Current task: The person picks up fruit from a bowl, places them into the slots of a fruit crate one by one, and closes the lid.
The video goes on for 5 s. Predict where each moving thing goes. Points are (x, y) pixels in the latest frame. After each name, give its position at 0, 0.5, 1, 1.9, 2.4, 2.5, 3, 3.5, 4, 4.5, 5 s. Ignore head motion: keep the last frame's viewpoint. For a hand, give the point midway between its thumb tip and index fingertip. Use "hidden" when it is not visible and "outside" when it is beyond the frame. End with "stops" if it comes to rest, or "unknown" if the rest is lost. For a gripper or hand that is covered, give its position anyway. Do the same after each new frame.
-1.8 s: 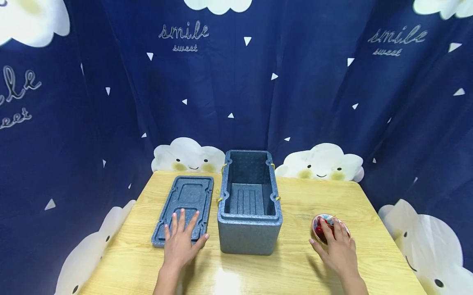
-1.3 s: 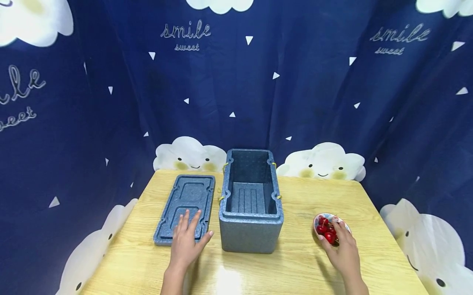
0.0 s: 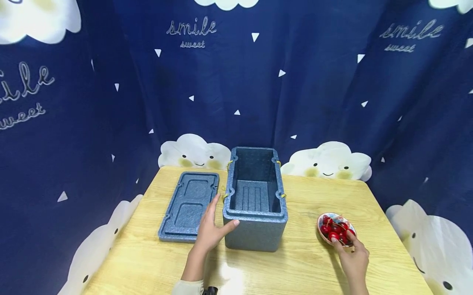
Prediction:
red cherry: (335, 237) (335, 237) (335, 237) (336, 236) (336, 232) (336, 232) (331, 224) (328, 217) (320, 207) (307, 194) (297, 185)
left hand: (231, 206) (238, 201) stops
right hand: (343, 235) (339, 235) (337, 236) (338, 235) (339, 231) (338, 229) (333, 224) (329, 215) (321, 204) (309, 192) (299, 183)

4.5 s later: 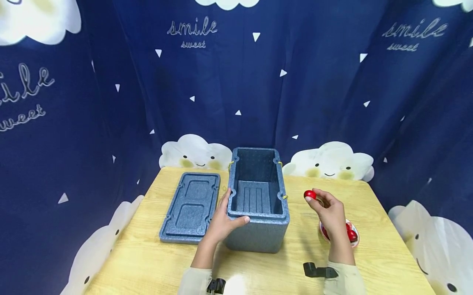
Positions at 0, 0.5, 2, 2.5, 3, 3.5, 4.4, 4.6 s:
red cherry: (310, 195) (300, 186) (273, 171) (261, 176) (255, 181) (238, 191) stops
right hand: (311, 193) (302, 183) (275, 171) (263, 176) (257, 181) (263, 177) (308, 187) (319, 194)

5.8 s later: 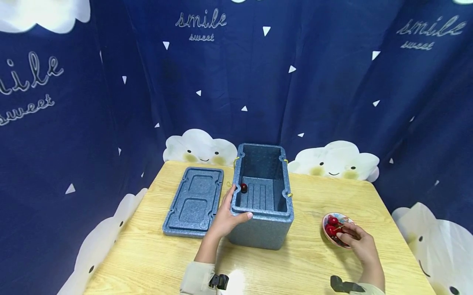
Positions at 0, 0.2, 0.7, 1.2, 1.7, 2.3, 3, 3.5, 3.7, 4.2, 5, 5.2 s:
red cherry: hidden hidden (339, 232) (339, 231) (335, 226) (326, 217) (316, 204) (312, 192) (308, 186) (299, 177) (278, 172) (273, 170)
right hand: (341, 228) (340, 229) (335, 230) (334, 230) (336, 226) (327, 216) (318, 204) (314, 192) (310, 187) (301, 178) (280, 173) (275, 171)

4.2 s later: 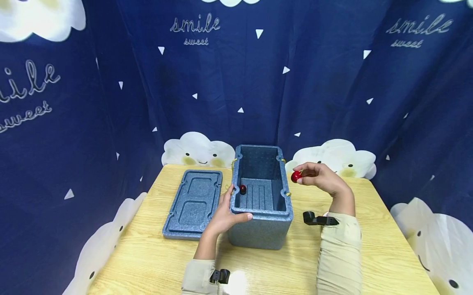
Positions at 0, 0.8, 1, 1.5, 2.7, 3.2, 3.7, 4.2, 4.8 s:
red cherry: (296, 176) (275, 172) (271, 170) (260, 175) hidden (254, 204) stops
right hand: (298, 177) (278, 172) (273, 170) (263, 175) (276, 172) (291, 177) (303, 189) (315, 198) (334, 209)

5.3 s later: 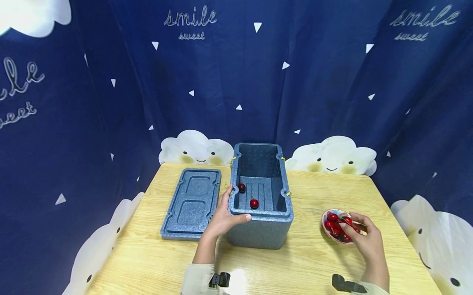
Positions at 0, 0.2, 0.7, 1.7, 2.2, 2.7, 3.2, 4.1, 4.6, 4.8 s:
bright red cherry with stem: (355, 229) (355, 229) (355, 229) (354, 230) (356, 231) (364, 226) (358, 214) (330, 190) (322, 182) (317, 179)
right hand: (347, 218) (350, 223) (355, 227) (357, 228) (358, 228) (365, 223) (357, 210) (329, 189) (323, 181) (318, 179)

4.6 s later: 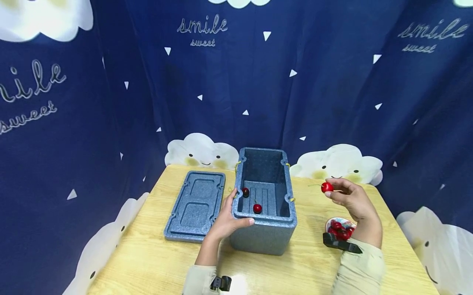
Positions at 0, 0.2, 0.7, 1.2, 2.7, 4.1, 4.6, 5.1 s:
bright red cherry with stem: (327, 188) (322, 185) (308, 180) (294, 178) (265, 185) (261, 213) stops
right hand: (327, 187) (322, 186) (310, 180) (297, 180) (268, 186) (294, 184) (304, 192) (315, 204)

